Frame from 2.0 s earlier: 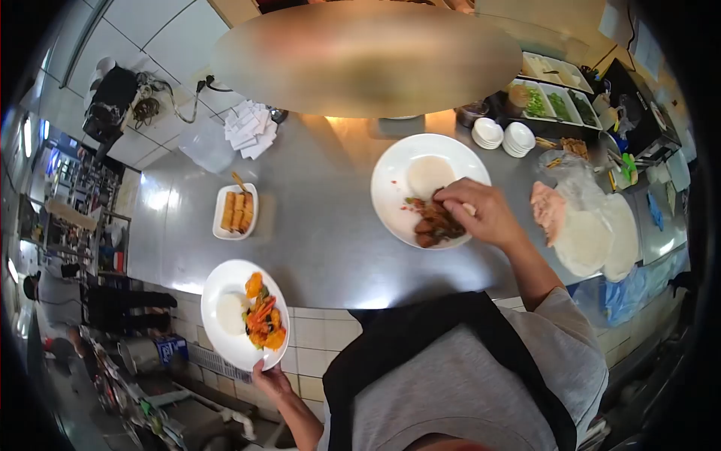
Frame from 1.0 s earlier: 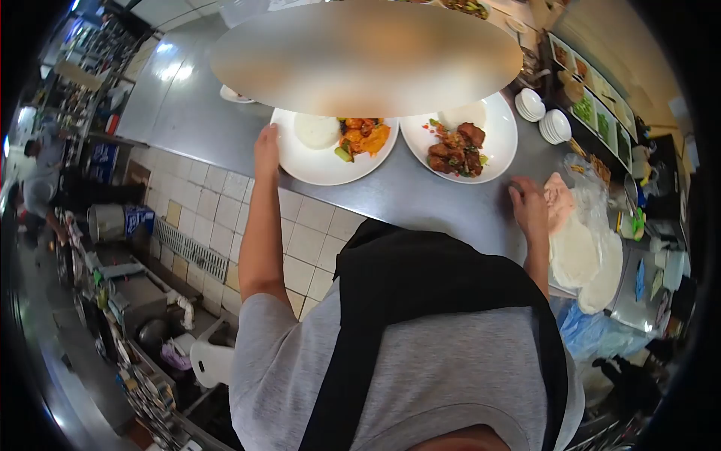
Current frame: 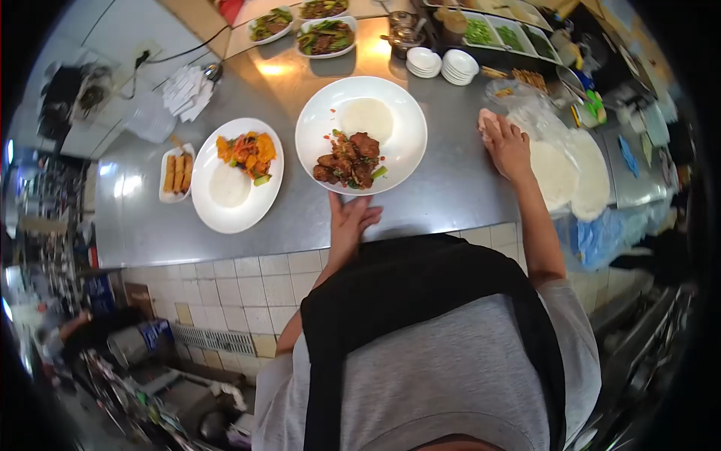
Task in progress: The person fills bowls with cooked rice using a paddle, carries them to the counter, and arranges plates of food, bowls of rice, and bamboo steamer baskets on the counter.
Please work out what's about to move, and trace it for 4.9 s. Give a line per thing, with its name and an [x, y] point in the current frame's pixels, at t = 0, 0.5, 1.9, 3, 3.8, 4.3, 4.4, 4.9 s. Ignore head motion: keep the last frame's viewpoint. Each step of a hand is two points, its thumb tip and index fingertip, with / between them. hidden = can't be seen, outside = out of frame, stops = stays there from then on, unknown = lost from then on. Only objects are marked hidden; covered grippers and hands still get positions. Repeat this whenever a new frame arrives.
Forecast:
white plate with rice and fried meat: [362, 135] [375, 138] [407, 158] [403, 160] [397, 169] stops
pink wiping cloth: [489, 124] [530, 120] [456, 143] [488, 125] [495, 129] [421, 127] [425, 136] [500, 139]
left hand: [362, 203]/[338, 184] [352, 184]/[332, 168] [374, 187]/[357, 170] [369, 186]/[346, 181] [360, 200]/[336, 194] [353, 195]/[339, 182] [350, 192]/[338, 180] [350, 190]/[335, 182]
right hand: [495, 139]/[492, 118] [535, 107]/[525, 95] [455, 147]/[454, 146] [480, 127]/[478, 126] [482, 116]/[478, 112] [418, 122]/[409, 120] [419, 130]/[411, 131] [480, 129]/[477, 130]

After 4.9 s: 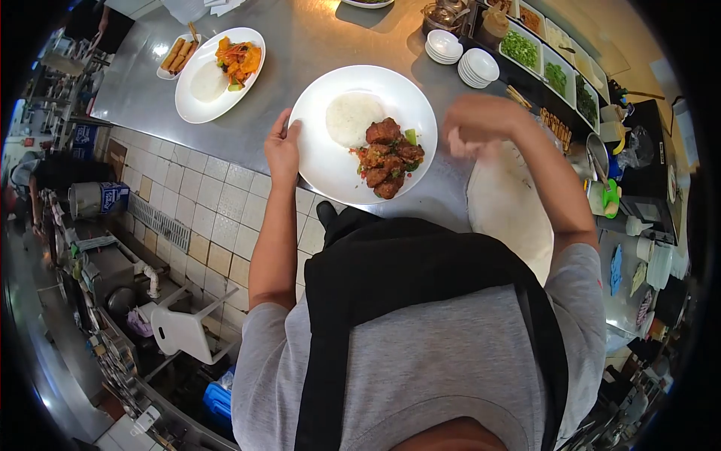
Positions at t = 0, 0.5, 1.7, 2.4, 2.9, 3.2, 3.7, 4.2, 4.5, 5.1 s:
white plate with rice and fried meat: [363, 134] [362, 133] [366, 128] [363, 131] [363, 130] [363, 131] [372, 136] [379, 144] [380, 129] [365, 100]
pink wiping cloth: [464, 144] [387, 101] [426, 68] [405, 111] [429, 110] [442, 106] [391, 74] [381, 80] [448, 113] [415, 164]
left hand: [296, 125]/[290, 113] [299, 146]/[290, 129] [303, 124]/[296, 106] [298, 139]/[292, 123] [299, 137]/[293, 120] [300, 139]/[291, 125] [317, 103]/[312, 83] [334, 94]/[310, 69] [323, 105]/[321, 93] [319, 132]/[308, 119]
right hand: [455, 128]/[452, 128] [390, 100]/[389, 98] [423, 59]/[423, 46] [411, 115]/[407, 115] [435, 113]/[435, 107] [446, 117]/[438, 105] [363, 61]/[369, 75] [350, 76]/[350, 84] [436, 84]/[425, 93] [418, 147]/[412, 134]

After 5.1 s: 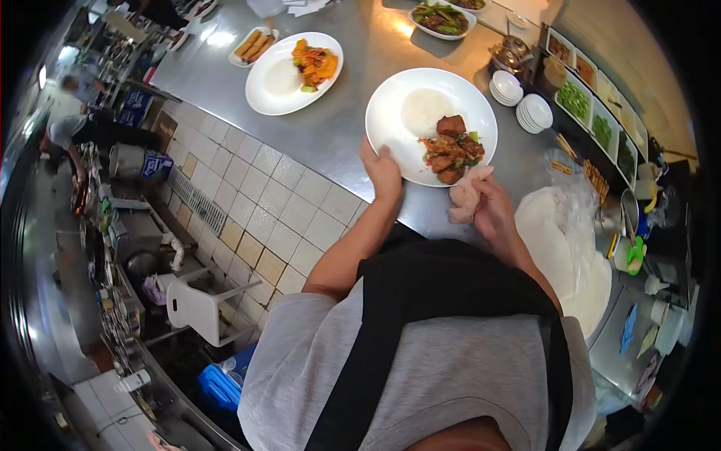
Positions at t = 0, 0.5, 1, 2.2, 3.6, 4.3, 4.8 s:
white plate with rice and orange stir-fry: [294, 73] [294, 73] [290, 81] [506, 15] [522, 17] [528, 103] [543, 134]
white plate with rice and fried meat: [431, 126] [435, 85] stops
pink wiping cloth: [467, 194] [459, 171] [476, 187] stops
sauce squeeze bottle: hidden hidden [649, 179] [649, 179] [649, 179] [648, 201] [672, 243]
left hand: [386, 147]/[378, 133] [354, 138]/[356, 134] [269, 117]/[269, 112] [482, 25]/[478, 20] [508, 32]/[500, 21] [463, 120]/[475, 102] [484, 145]/[496, 132]
right hand: [476, 178]/[471, 166] [468, 162]/[458, 152] [589, 132]/[591, 125] [597, 84]/[597, 85] [617, 94]/[619, 89] [653, 193]/[663, 205] [644, 216]/[646, 194]

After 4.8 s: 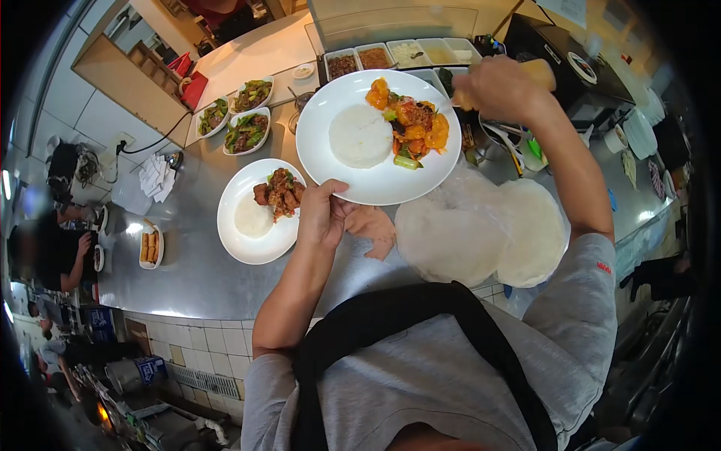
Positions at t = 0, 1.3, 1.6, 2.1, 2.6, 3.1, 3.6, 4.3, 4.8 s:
white plate with rice and orange stir-fry: [379, 136] [321, 229] [328, 226] [341, 212] [271, 236] [227, 265] [225, 239] [219, 243] [219, 243]
pink wiping cloth: [371, 228] [371, 228] [396, 177] [323, 153] [394, 186] [402, 183] stops
sauce squeeze bottle: [524, 79] [480, 67] stops
clear plastic bag: [467, 189] [467, 189] [467, 189] [467, 189] [467, 189] [437, 124] [448, 106] [489, 134] [476, 143]
left hand: [343, 185]/[345, 169] [304, 301]/[294, 289] [300, 289]/[295, 277] [298, 260]/[304, 250] [257, 296]/[252, 281] [239, 307]/[233, 300] [241, 284]/[253, 282] [336, 254]/[339, 255] [351, 242]/[351, 239]
right hand: [484, 97]/[471, 84] [446, 99]/[441, 95] [390, 160]/[390, 158] [318, 158]/[319, 156] [409, 187]/[402, 182] [423, 136]/[420, 133] [443, 109]/[437, 99] [497, 132]/[504, 134] [484, 141]/[485, 143]

